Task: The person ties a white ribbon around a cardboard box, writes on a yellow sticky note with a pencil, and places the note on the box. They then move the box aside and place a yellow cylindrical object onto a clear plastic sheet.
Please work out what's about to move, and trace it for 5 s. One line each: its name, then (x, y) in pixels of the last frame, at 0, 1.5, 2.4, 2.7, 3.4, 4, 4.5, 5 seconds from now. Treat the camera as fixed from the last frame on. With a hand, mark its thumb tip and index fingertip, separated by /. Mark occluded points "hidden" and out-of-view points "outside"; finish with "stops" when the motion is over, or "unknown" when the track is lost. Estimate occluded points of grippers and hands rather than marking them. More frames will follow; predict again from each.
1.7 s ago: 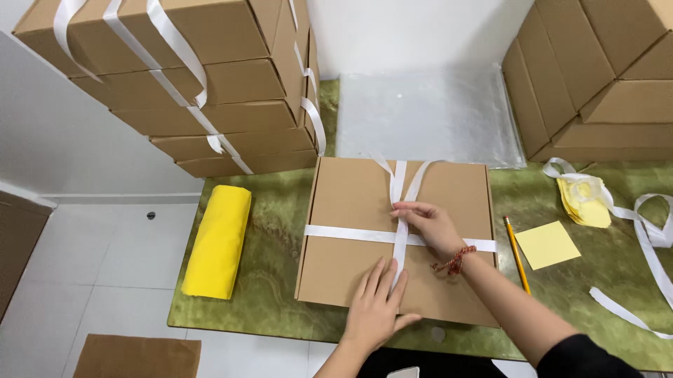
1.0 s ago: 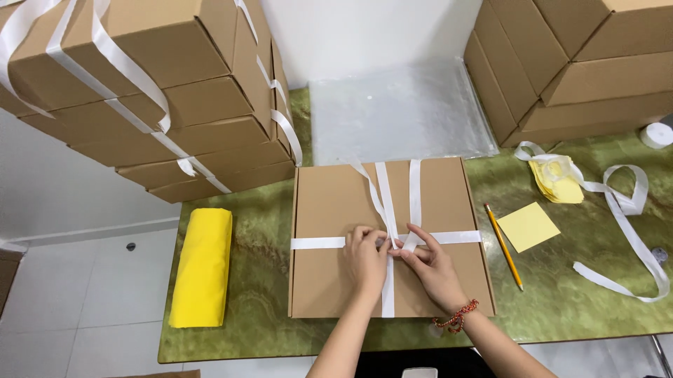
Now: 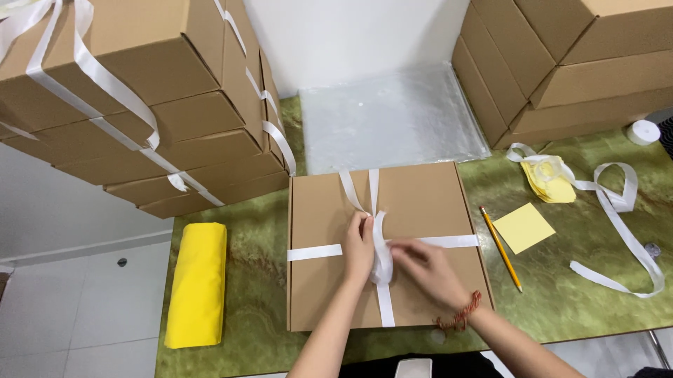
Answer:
white ribbon: (380, 248) (379, 245) (378, 272) (378, 271) (377, 270) (378, 268) (378, 261) (377, 258)
left hand: (369, 218)/(372, 223) (379, 236)/(378, 240) (369, 273)/(373, 272) (370, 272)/(375, 272) (375, 281)/(372, 286) (385, 280)/(384, 285) (380, 271)/(381, 276) (381, 274)/(381, 277)
right hand: (387, 255)/(384, 245) (379, 228)/(376, 227) (387, 282)/(382, 266) (390, 271)/(385, 267) (369, 237)/(373, 238) (372, 224)/(377, 225) (374, 192)/(367, 186) (375, 185)/(366, 184)

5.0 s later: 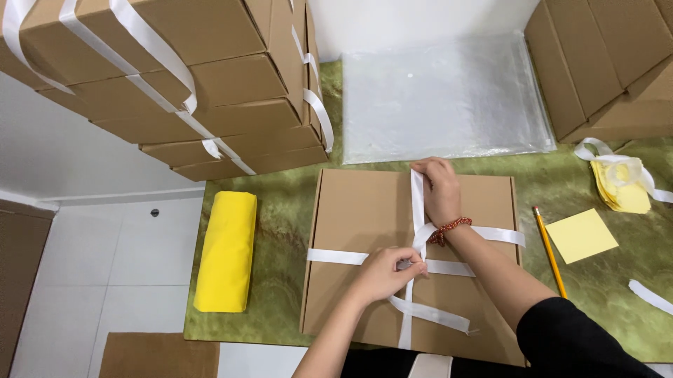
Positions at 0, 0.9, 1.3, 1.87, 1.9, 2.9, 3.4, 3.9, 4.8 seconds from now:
flat brown cardboard box: (414, 261) (414, 261) (414, 261) (414, 261) (414, 261) (444, 256) stops
white ribbon: (419, 252) (418, 260) (413, 262) (415, 261) (413, 260) (435, 260) (439, 255) (442, 252) (445, 257)
left hand: (423, 272)/(422, 275) (417, 276)/(415, 279) (414, 281)/(411, 284) (301, 240)/(291, 254) (304, 240)/(293, 252) (341, 244)/(333, 243) (340, 244)/(332, 242) (345, 243)/(335, 237) (458, 317)/(440, 330)
right hand: (423, 171)/(413, 169) (424, 251)/(422, 260) (412, 251)/(409, 256) (416, 252)/(416, 258) (413, 252)/(413, 257) (406, 216)/(414, 230) (411, 208)/(419, 222) (414, 204)/(421, 218) (436, 213)/(440, 222)

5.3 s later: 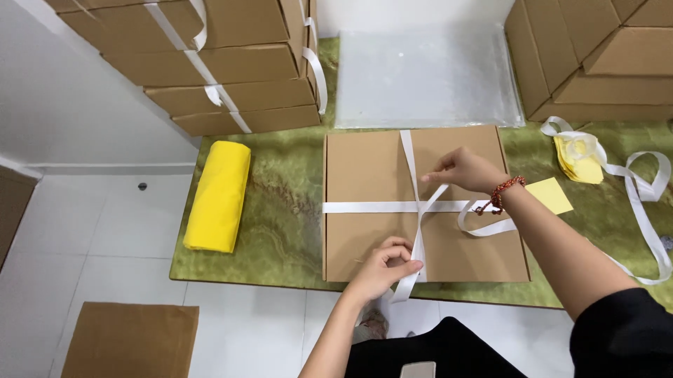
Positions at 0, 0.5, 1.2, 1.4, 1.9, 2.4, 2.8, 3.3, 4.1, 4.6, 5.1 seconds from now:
flat brown cardboard box: (420, 204) (423, 227) (425, 238) (422, 238) (423, 233) (428, 237) (427, 239) (427, 239) (424, 222) (411, 209) (408, 209)
white ribbon: (421, 208) (424, 227) (420, 240) (421, 240) (419, 237) (427, 236) (421, 234) (423, 223) (412, 203) (402, 191) (402, 190)
left hand: (420, 266)/(410, 269) (428, 301)/(417, 299) (404, 240)/(406, 242) (409, 230)/(408, 222) (443, 281)/(425, 281) (445, 307)/(432, 311) (446, 307)/(431, 313) (367, 275)/(369, 290) (330, 205)/(329, 212) (326, 171)/(319, 173) (407, 192)/(399, 170)
right hand: (427, 180)/(432, 180) (417, 197)/(430, 204) (402, 204)/(412, 209) (400, 207)/(409, 212) (398, 196)/(404, 201) (399, 198)/(407, 193) (389, 190)/(391, 179) (409, 194)/(425, 189) (410, 186)/(413, 193) (402, 177)/(408, 184) (404, 178)/(406, 183)

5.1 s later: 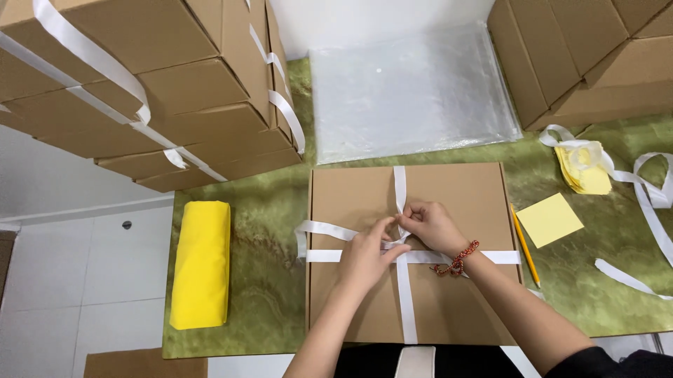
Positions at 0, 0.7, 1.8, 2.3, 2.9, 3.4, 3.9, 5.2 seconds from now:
white ribbon: (401, 239) (404, 246) (403, 255) (403, 260) (404, 260) (404, 264) (402, 263) (412, 263)
left hand: (407, 248)/(394, 219) (398, 250)/(398, 246) (397, 256)/(401, 259) (390, 257)/(381, 262) (384, 259)/(377, 266) (380, 272)/(370, 270) (376, 263)/(364, 266) (416, 255)/(415, 264)
right hand: (400, 221)/(403, 226) (424, 263)/(427, 267) (433, 274)/(437, 279) (450, 273)/(454, 282) (442, 266)/(454, 285) (428, 284)/(444, 301) (432, 285)/(449, 297) (431, 275)/(424, 283)

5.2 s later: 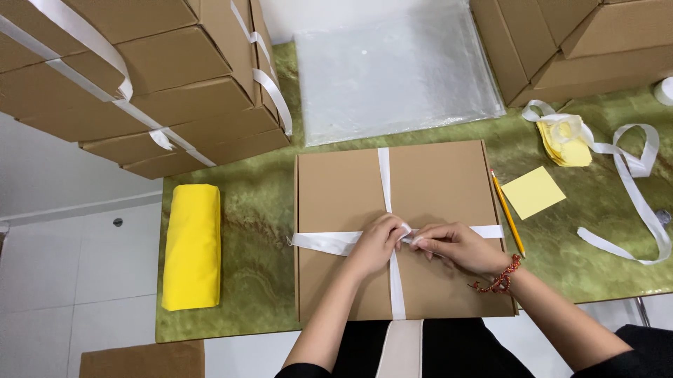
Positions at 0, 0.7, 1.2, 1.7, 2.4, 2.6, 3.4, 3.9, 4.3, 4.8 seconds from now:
white ribbon: (400, 234) (408, 235) (409, 236) (409, 240) (410, 236) stops
left hand: (404, 226)/(403, 235) (403, 232)/(407, 236) (407, 236)/(408, 236) (409, 239)/(411, 225) (406, 231)/(419, 230) (409, 240)/(417, 246) (414, 237)/(418, 250) (418, 231)/(426, 231) (420, 226)/(428, 227) (412, 223)/(419, 226)
right hand: (418, 243)/(412, 252) (418, 248)/(414, 247) (419, 251)/(420, 247) (417, 255)/(415, 234) (415, 246)/(427, 233) (418, 246)/(426, 232) (419, 254)/(432, 237) (417, 249)/(438, 232) (418, 253)/(429, 231) (410, 254)/(424, 231)

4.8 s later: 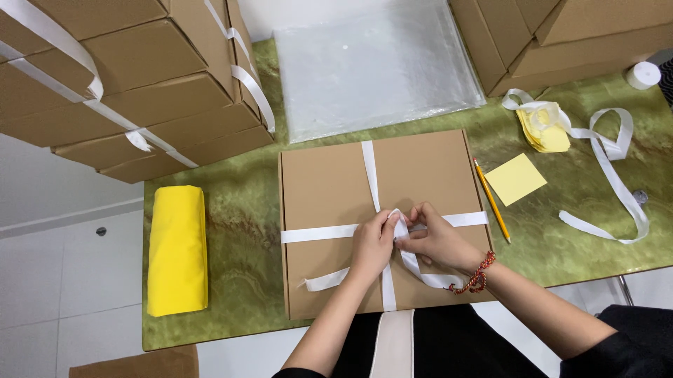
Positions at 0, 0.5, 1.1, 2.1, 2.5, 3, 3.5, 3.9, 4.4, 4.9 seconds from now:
left hand: (397, 215)/(405, 217) (399, 211)/(410, 213) (392, 209)/(396, 210) (393, 209)/(396, 209) (400, 214)/(399, 215) (396, 218)/(394, 217) (400, 226)/(399, 223) (401, 230)/(405, 229) (393, 227)/(402, 227) (393, 229)/(400, 229)
right hand: (397, 246)/(410, 222) (401, 244)/(410, 222) (414, 218)/(400, 221) (405, 218)/(398, 224) (417, 210)/(407, 212) (405, 231)/(409, 209) (409, 235)/(403, 237) (408, 223)/(404, 227) (406, 232)/(400, 227) (403, 228)/(397, 229)

